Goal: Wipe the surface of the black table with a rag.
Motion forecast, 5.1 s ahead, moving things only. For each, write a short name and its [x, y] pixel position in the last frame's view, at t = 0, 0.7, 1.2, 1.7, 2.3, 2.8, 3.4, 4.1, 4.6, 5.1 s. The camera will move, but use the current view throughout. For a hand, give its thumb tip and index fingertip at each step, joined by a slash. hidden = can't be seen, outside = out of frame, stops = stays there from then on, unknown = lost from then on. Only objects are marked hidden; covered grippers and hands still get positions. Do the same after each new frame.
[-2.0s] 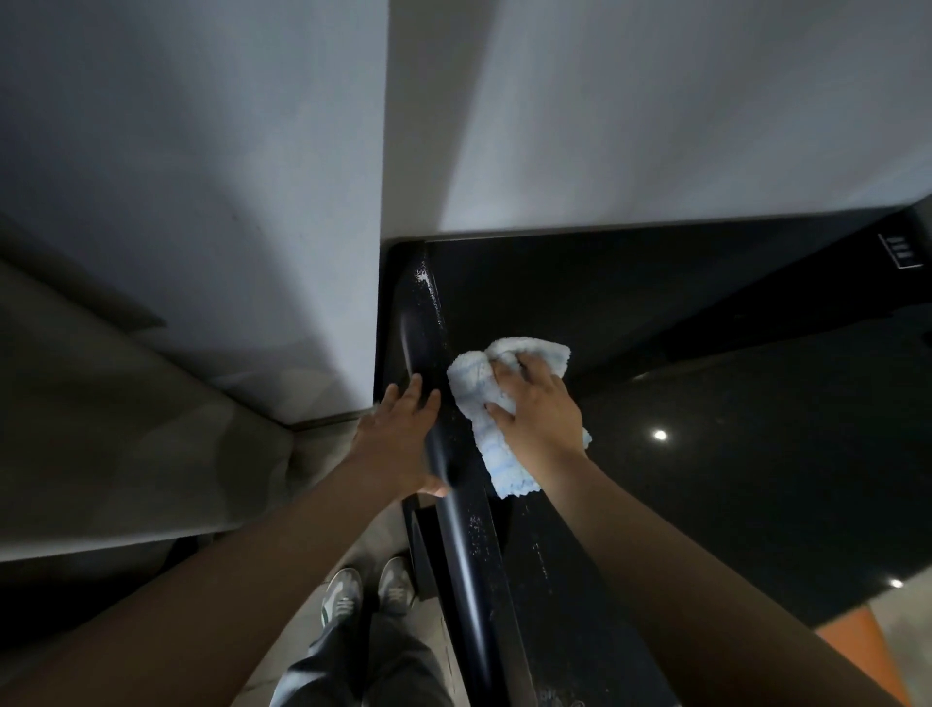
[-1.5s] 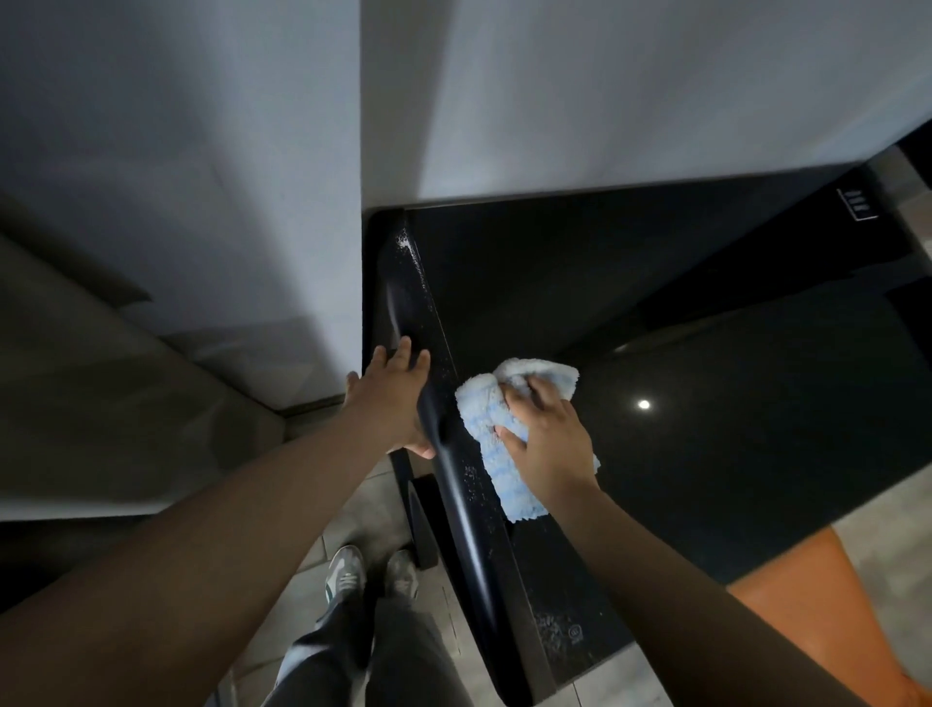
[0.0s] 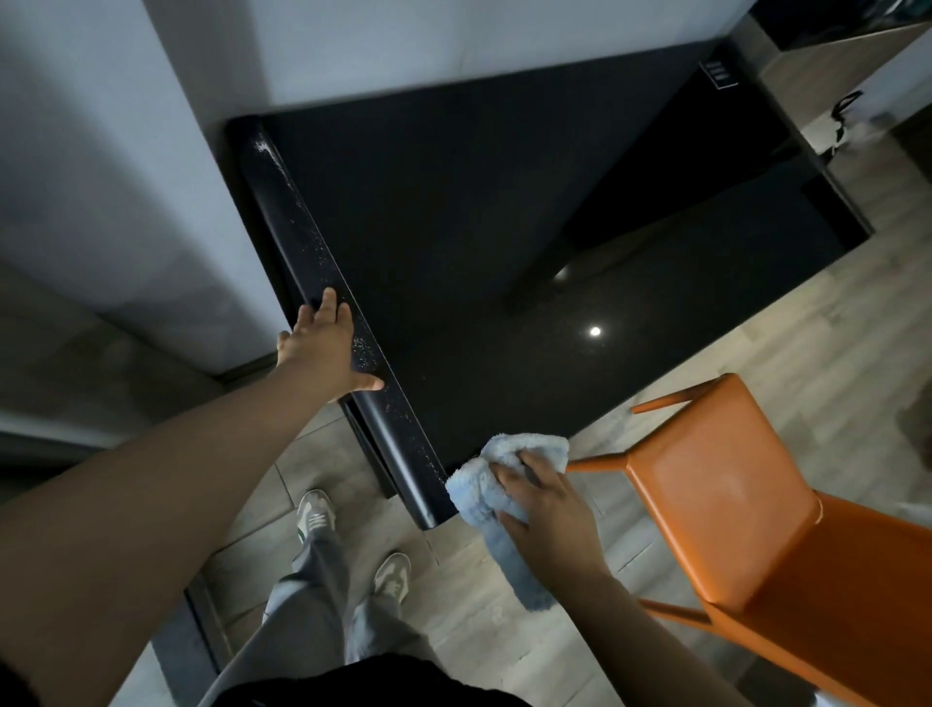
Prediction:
light blue striped rag: [505, 507] [414, 291] [409, 314] [468, 442] [536, 517] [459, 389] [309, 206] [266, 140] [271, 162] [287, 201]
left hand: [380, 386]/[345, 299] [369, 385]/[346, 296] [363, 388]/[342, 297] [367, 391]/[344, 297] [398, 426]/[365, 358] [311, 432]/[266, 378] [151, 308]/[128, 274] [151, 270]/[124, 237] [150, 278]/[120, 244] [158, 298]/[133, 266]
right hand: [498, 504]/[495, 459] [404, 269]/[410, 225] [393, 301]/[381, 272] [449, 439]/[446, 393] [524, 489]/[522, 441] [445, 362]/[449, 304] [295, 174]/[296, 123] [229, 105]/[227, 73] [246, 144]/[242, 111] [266, 186]/[267, 152]

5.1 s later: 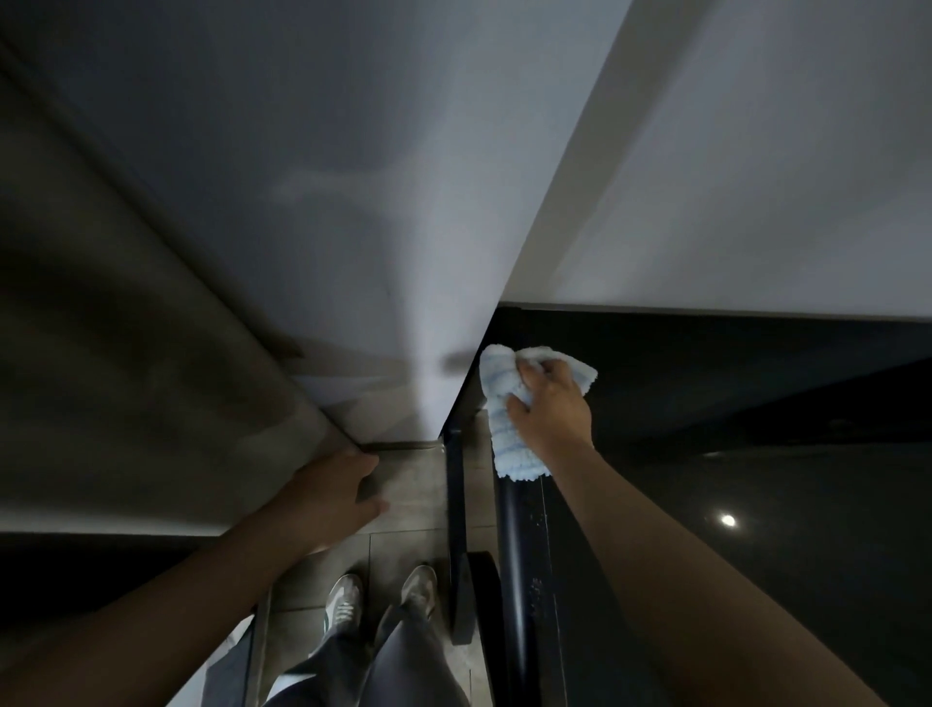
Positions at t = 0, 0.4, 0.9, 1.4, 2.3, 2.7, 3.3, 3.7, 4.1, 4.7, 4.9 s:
light blue striped rag: [523, 408] [530, 464] [535, 520] [535, 581] outside outside [569, 601] [542, 572] [543, 665] outside outside
left hand: [395, 491]/[383, 438] [391, 520]/[382, 462] [384, 556]/[377, 500] [385, 591]/[385, 525] outside/[460, 646] outside/[481, 671] [427, 642]/[426, 566] [424, 569]/[424, 511] [476, 595]/[487, 521] [512, 700]/[546, 616] outside/[544, 624]
right hand: [512, 392]/[523, 357] [520, 450]/[529, 409] [523, 506]/[539, 463] [524, 571]/[546, 520] outside outside [558, 563]/[589, 527] [533, 544]/[556, 511] [533, 636]/[564, 597] outside outside

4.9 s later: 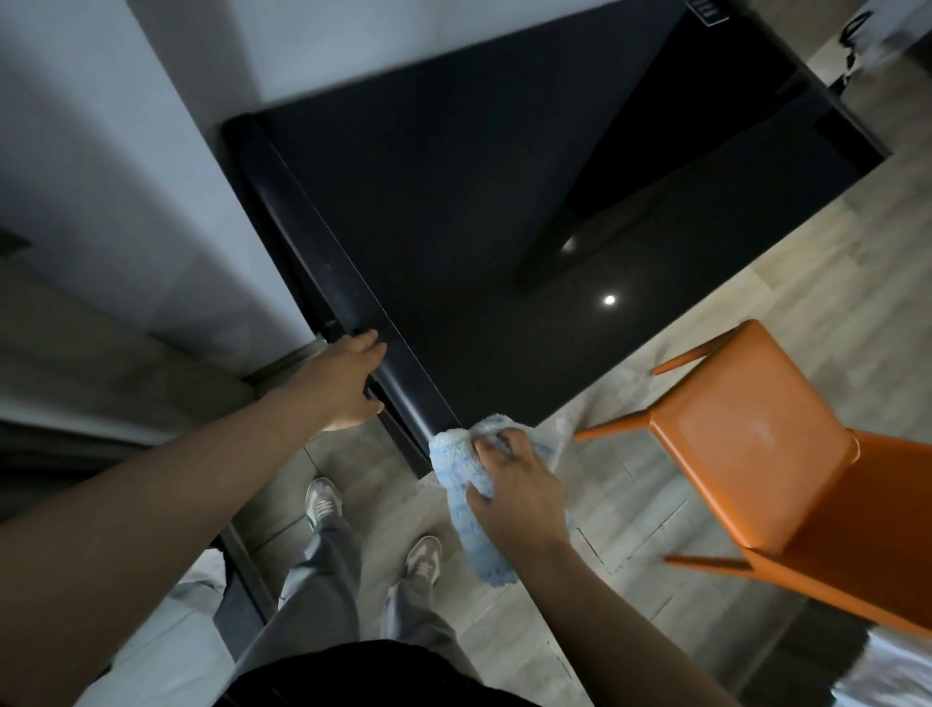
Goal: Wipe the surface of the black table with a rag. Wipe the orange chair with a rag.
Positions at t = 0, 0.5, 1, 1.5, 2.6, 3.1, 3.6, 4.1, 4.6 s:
light blue striped rag: [484, 493] [485, 453] [284, 281] [324, 268] [394, 401] [465, 501] [481, 568] [558, 631] outside
left hand: [385, 400]/[384, 334] [380, 401]/[368, 336] [234, 373]/[213, 321] [224, 332]/[206, 286] [285, 398]/[273, 360] [347, 479]/[330, 433] [354, 540]/[341, 481] [433, 618]/[433, 546] [687, 671]/[667, 601]
right hand: [467, 478]/[475, 432] [484, 410]/[488, 376] [269, 241]/[272, 221] [328, 244]/[303, 224] [386, 424]/[378, 369] [456, 523]/[445, 463] [476, 556]/[485, 491] [569, 620]/[582, 552] [817, 698]/[847, 644]

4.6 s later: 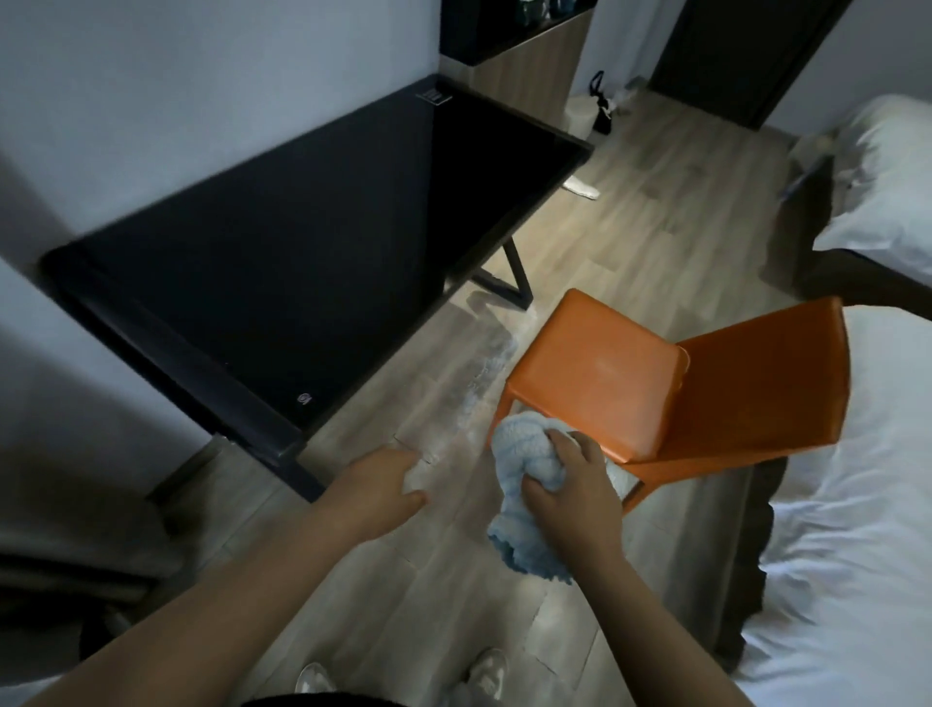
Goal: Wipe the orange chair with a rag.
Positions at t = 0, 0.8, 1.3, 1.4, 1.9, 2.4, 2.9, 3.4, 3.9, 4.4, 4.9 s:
light blue striped rag: [533, 491] [733, 410] [766, 333] [763, 333] [816, 325] [836, 318] [829, 328] [803, 332] [792, 332] [745, 348] [701, 371]
left hand: [434, 489]/[427, 455] [715, 362]/[684, 381] [748, 291]/[740, 320] [748, 291]/[738, 315] [796, 291]/[789, 303] [836, 280]/[813, 287] [844, 297]/[813, 294] [815, 295]/[786, 299] [812, 294]/[779, 303] [760, 313]/[733, 323] [709, 341]/[688, 348]
right hand: [535, 472]/[551, 431] [731, 398]/[742, 361] [757, 324]/[765, 292] [763, 318]/[768, 287] [878, 294]/[869, 280] [865, 313]/[854, 307] [860, 315]/[848, 308] [859, 307]/[852, 300] [855, 307]/[851, 300] [847, 306]/[845, 301] [841, 307]/[840, 302]

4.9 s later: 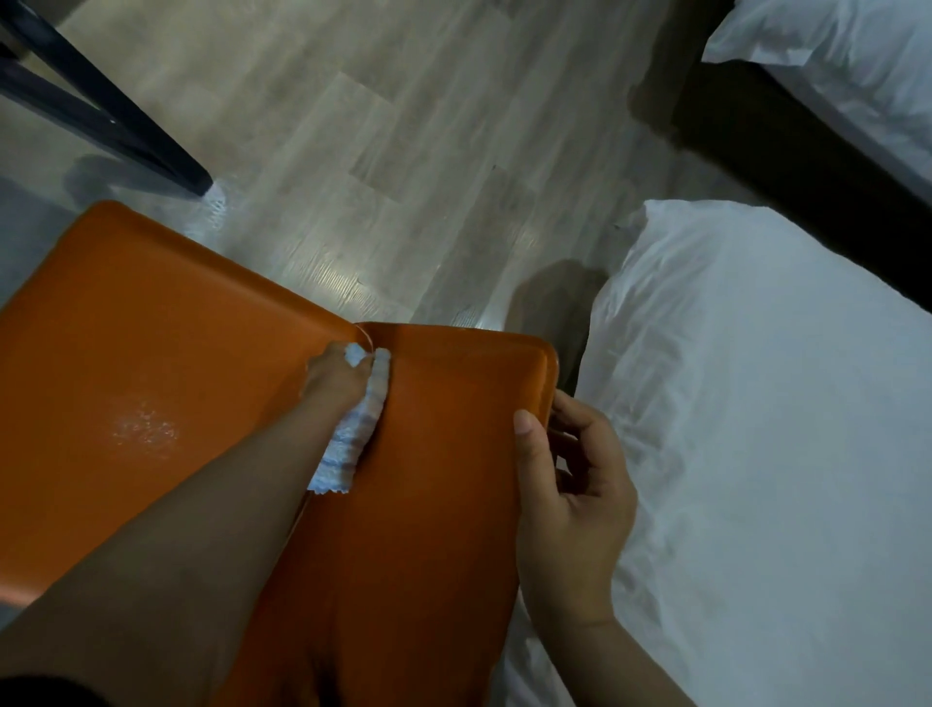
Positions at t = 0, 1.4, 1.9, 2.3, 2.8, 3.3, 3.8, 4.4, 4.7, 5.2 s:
light blue striped rag: [354, 418] [466, 558] [386, 586] [365, 510] [333, 475] [356, 582] outside [381, 655] [343, 637] [320, 556]
left hand: [376, 348]/[350, 351] [507, 453]/[451, 418] [409, 493]/[385, 486] [383, 428]/[361, 421] [362, 405]/[331, 396] [381, 470]/[359, 462] [479, 633]/[429, 567] [418, 577]/[399, 535] [372, 562]/[351, 530] [345, 492]/[322, 474]
right hand: [532, 416]/[540, 390] [553, 604]/[542, 558] [532, 616]/[530, 561] [528, 621]/[534, 572] [524, 615]/[531, 562] [527, 617]/[522, 566] outside/[535, 694] outside/[512, 666] [517, 676]/[503, 627] [509, 670]/[498, 629]

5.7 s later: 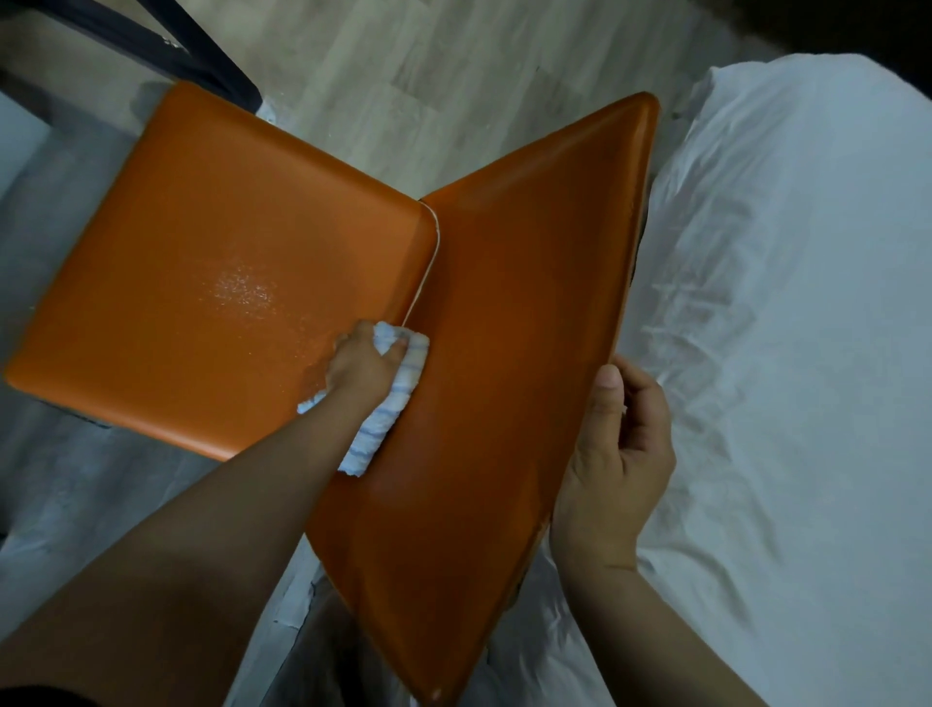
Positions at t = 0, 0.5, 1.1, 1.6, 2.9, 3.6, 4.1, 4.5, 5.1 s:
light blue striped rag: [382, 396] [442, 441] [500, 487] [424, 468] [376, 426] [441, 579] [430, 562] [391, 498] [345, 456]
left hand: [404, 334]/[374, 333] [471, 342]/[445, 340] [581, 427]/[517, 390] [469, 396]/[441, 379] [411, 356]/[386, 352] [532, 510]/[480, 455] [506, 493]/[458, 450] [444, 432]/[412, 420] [383, 399]/[360, 390]
right hand: [615, 377]/[604, 352] [634, 393]/[604, 365] [654, 504]/[621, 470] [611, 418]/[599, 389] [587, 384]/[597, 366] [649, 550]/[619, 512] [608, 505]/[586, 464] [574, 456]/[589, 419] [577, 457]/[588, 421]

